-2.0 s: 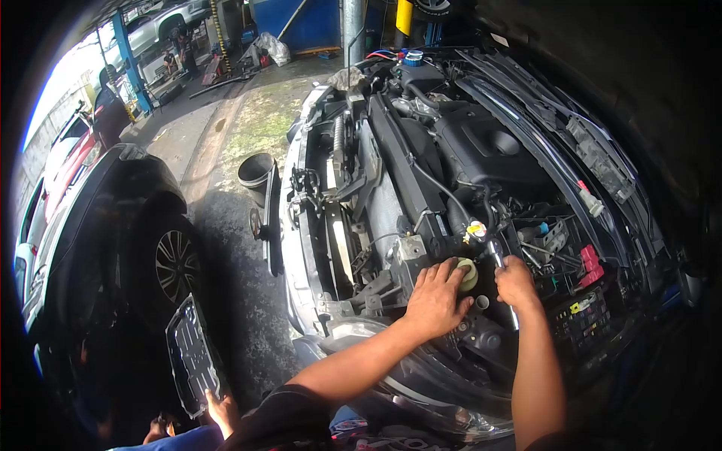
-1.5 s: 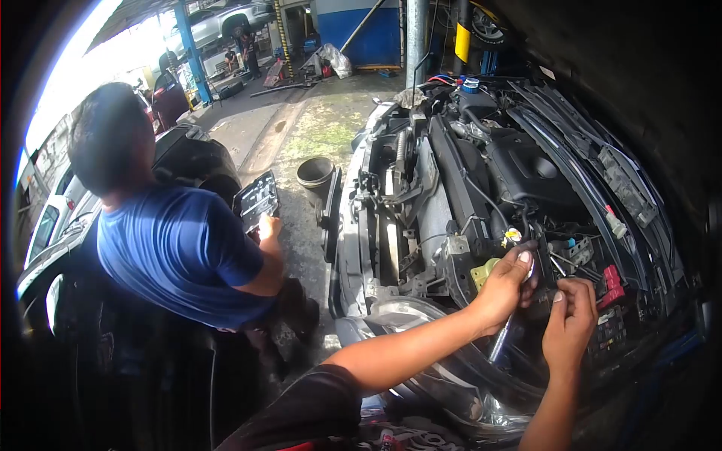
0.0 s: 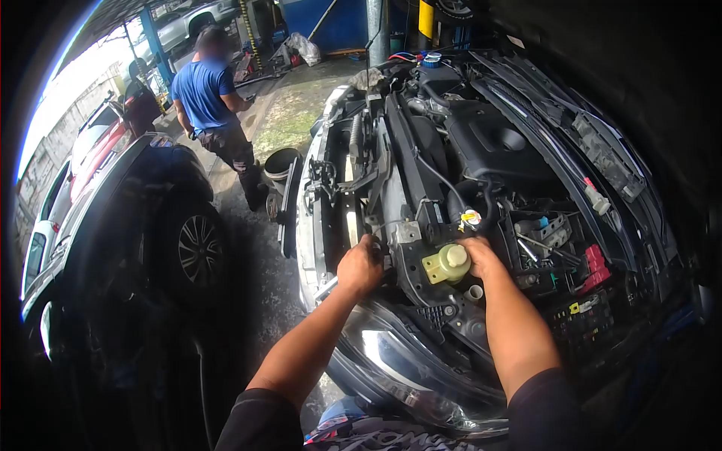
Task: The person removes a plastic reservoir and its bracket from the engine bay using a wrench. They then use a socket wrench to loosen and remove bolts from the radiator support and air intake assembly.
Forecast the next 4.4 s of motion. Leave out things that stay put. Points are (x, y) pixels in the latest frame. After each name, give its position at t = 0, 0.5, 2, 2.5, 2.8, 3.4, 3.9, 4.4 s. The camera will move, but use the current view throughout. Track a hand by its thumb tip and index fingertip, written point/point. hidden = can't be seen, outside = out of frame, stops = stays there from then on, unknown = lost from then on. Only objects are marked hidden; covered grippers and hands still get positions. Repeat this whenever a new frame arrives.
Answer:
chrome ratchet wrench: (347, 273) (358, 272) (366, 290) stops
left hand: (377, 252)/(373, 243) (377, 255)/(372, 248) (388, 270)/(379, 253) stops

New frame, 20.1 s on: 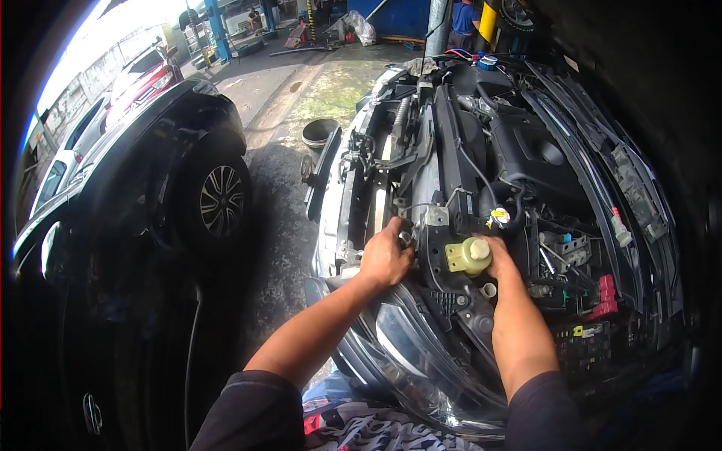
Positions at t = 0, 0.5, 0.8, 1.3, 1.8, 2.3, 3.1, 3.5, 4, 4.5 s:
chrome ratchet wrench: (385, 254) (385, 254) (385, 254) (385, 254) (385, 254) (385, 256) (385, 255) (387, 253) (388, 252) (342, 238)
small chrome socket: hidden hidden hidden hidden hidden hidden hidden (511, 239) (572, 263) (404, 320)
left hand: (410, 245)/(404, 226) (411, 244)/(403, 227) (412, 244)/(404, 226) (410, 243)/(406, 227) (410, 243)/(405, 228) (410, 242)/(407, 227) (411, 246)/(402, 227) (411, 246)/(407, 227) (410, 246)/(404, 227) (377, 235)/(372, 212)
right hand: (473, 235)/(471, 237) (476, 234)/(479, 231) (480, 235)/(483, 229) (486, 231)/(491, 221) (469, 234)/(465, 241) (463, 234)/(460, 241) (481, 237)/(484, 240) (500, 233)/(503, 235) (566, 263)/(572, 253) (398, 333)/(400, 296)

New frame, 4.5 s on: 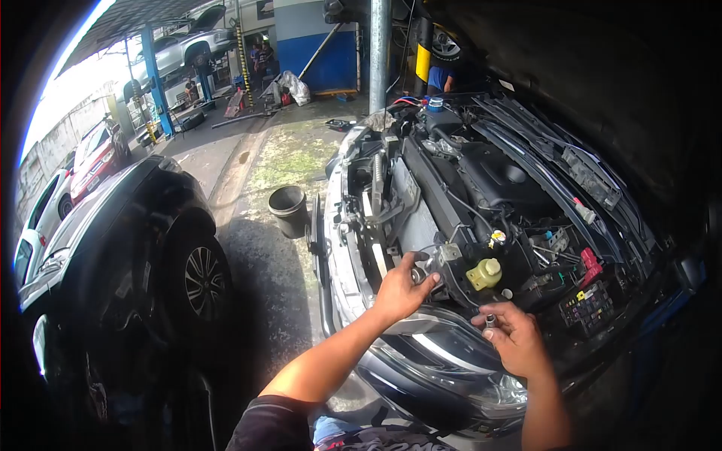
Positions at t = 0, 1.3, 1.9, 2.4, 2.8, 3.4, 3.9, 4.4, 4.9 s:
chrome ratchet wrench: (404, 288) (276, 241) (253, 195) (244, 169) (275, 137) (324, 135) (351, 125) (383, 103) (414, 130)
small chrome socket: (491, 322) hidden hidden (241, 156) (277, 137) (328, 126) (364, 121) (378, 107) hidden
left hand: (437, 276)/(420, 260) (294, 219)/(302, 236) (249, 168)/(260, 174) (238, 148)/(245, 153) (276, 131)/(279, 138) (330, 126)/(334, 132) (363, 122)/(367, 127) (369, 116)/(373, 122) (407, 140)/(410, 143)
right hand: (488, 334)/(483, 307) (568, 269)/(572, 264) (244, 216)/(263, 192) (247, 160)/(243, 174) (278, 128)/(272, 143) (331, 126)/(322, 143) (341, 121)/(354, 127) (383, 96)/(388, 102) (411, 120)/(412, 122)

